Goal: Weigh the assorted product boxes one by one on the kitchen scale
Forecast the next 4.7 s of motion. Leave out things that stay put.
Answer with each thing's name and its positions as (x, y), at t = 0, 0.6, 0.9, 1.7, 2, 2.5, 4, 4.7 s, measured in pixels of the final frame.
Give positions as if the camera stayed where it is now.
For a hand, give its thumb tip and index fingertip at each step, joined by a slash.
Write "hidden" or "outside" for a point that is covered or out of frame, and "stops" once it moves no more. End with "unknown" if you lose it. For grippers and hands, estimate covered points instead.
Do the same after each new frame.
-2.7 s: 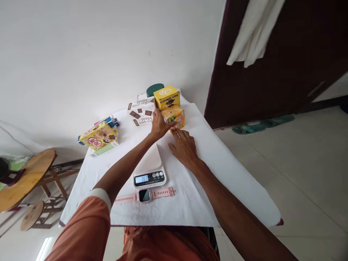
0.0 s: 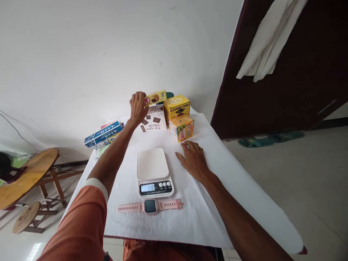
light green toothpaste box: (109, 153) (109, 153) (109, 153) (111, 151) (112, 154) (121, 151) (159, 136) (154, 139)
left hand: (147, 106)/(147, 98) (153, 114)/(143, 102) (124, 121)/(114, 111) (114, 157)/(110, 146) (116, 160)/(111, 150) (121, 161)/(117, 148) (151, 142)/(152, 133) (105, 140)/(101, 133)

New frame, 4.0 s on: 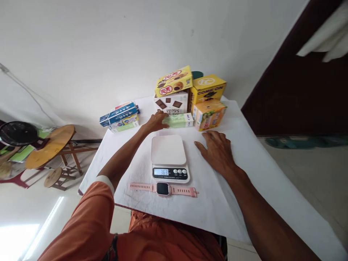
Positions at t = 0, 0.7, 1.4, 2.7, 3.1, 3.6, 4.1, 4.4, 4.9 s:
blue toothpaste box: (119, 115) (120, 113) (162, 149) (169, 113) stops
white and blue soap box: (117, 125) (117, 125) (117, 125) (117, 125) (117, 125) (114, 121) (117, 125) (160, 147) (166, 149)
left hand: (166, 128)/(168, 118) (118, 121)/(114, 114) (151, 153)/(150, 142) (166, 119)/(166, 110) (131, 120)/(129, 112) (126, 129)/(123, 118) (122, 130)/(119, 121) (159, 155)/(162, 139) (164, 157)/(166, 143)
right hand: (196, 141)/(198, 137) (196, 141)/(198, 136) (196, 141)/(197, 136) (198, 146)/(196, 147) stops

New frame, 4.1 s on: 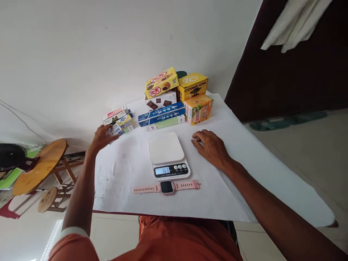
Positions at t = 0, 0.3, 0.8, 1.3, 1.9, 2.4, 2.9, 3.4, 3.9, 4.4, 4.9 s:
white and blue soap box: (113, 130) (159, 146) (165, 147) (203, 92) (198, 97) stops
yellow and white soap box: (125, 122) (125, 122) (125, 122) (125, 122) (125, 122) (126, 121) (127, 120) (157, 145) (163, 146) (200, 65) (195, 74)
left hand: (119, 136)/(115, 127) (160, 154)/(160, 138) (164, 156)/(164, 141) (204, 98)/(198, 90) (131, 119)/(129, 114) (131, 126)/(124, 118) (129, 125)/(125, 118) (155, 153)/(155, 137) (163, 156)/(162, 140) (205, 71)/(192, 68) (209, 81)/(191, 70)

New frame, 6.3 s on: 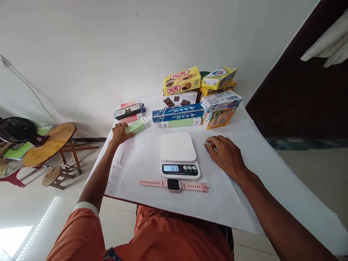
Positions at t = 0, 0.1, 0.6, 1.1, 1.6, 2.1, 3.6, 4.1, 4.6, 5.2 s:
light green toothpaste box: (136, 127) (136, 126) (150, 136) (178, 141) (176, 136) (181, 105) (178, 108) stops
pink toothpaste box: (128, 104) (128, 104) (128, 104) (128, 104) (128, 104) (128, 104) (133, 105) (132, 109) (136, 123) (176, 146)
left hand: (134, 134)/(129, 128) (134, 134)/(130, 128) (145, 145)/(141, 136) (168, 150)/(165, 129) (164, 144)/(163, 132) (173, 111)/(171, 101) (144, 107)/(136, 104) (134, 114)/(129, 110) (133, 132)/(128, 123) (169, 157)/(167, 134)

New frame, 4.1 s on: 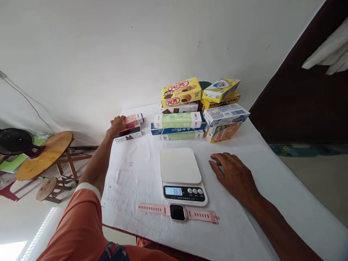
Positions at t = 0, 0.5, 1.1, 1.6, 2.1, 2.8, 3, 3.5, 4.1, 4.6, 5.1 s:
pink toothpaste box: (129, 120) (132, 137) (177, 166) (175, 162) (182, 110) (181, 114) stops
black and silver toothpaste box: (128, 136) (128, 136) (128, 136) (128, 136) (128, 136) (127, 136) (127, 136) (136, 149) (186, 161) (182, 157) (186, 98)
left hand: (131, 125)/(127, 120) (129, 148)/(125, 137) (169, 179)/(167, 151) (165, 167)/(165, 153) (174, 115)/(172, 104) (129, 137)/(124, 130) (129, 139)/(126, 132) (131, 148)/(131, 141) (174, 158)/(175, 154) (173, 163)/(171, 154) (174, 105)/(174, 99)

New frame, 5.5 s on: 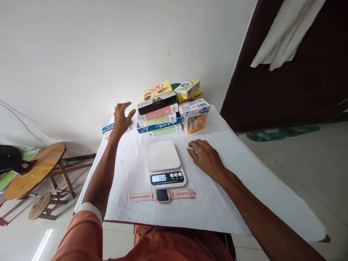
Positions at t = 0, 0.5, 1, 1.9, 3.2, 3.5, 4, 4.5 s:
pink toothpaste box: (118, 131) (119, 131) (120, 142) (161, 152) (207, 140) stops
blue toothpaste box: (110, 128) (110, 128) (110, 128) (110, 128) (110, 128) (110, 128) (119, 124) (129, 146)
left hand: (134, 110)/(131, 104) (122, 136)/(117, 131) (118, 149)/(115, 144) (157, 162)/(153, 144) (179, 137)/(179, 134) (125, 129)/(124, 123) (120, 131)/(119, 125) (126, 157)/(123, 146)
right hand: (190, 149)/(188, 150) (189, 149)/(187, 149) (189, 149)/(188, 149) (189, 149)/(187, 149) (194, 145)/(197, 155) (184, 151)/(192, 160) (184, 150)/(189, 157) (184, 150)/(188, 157)

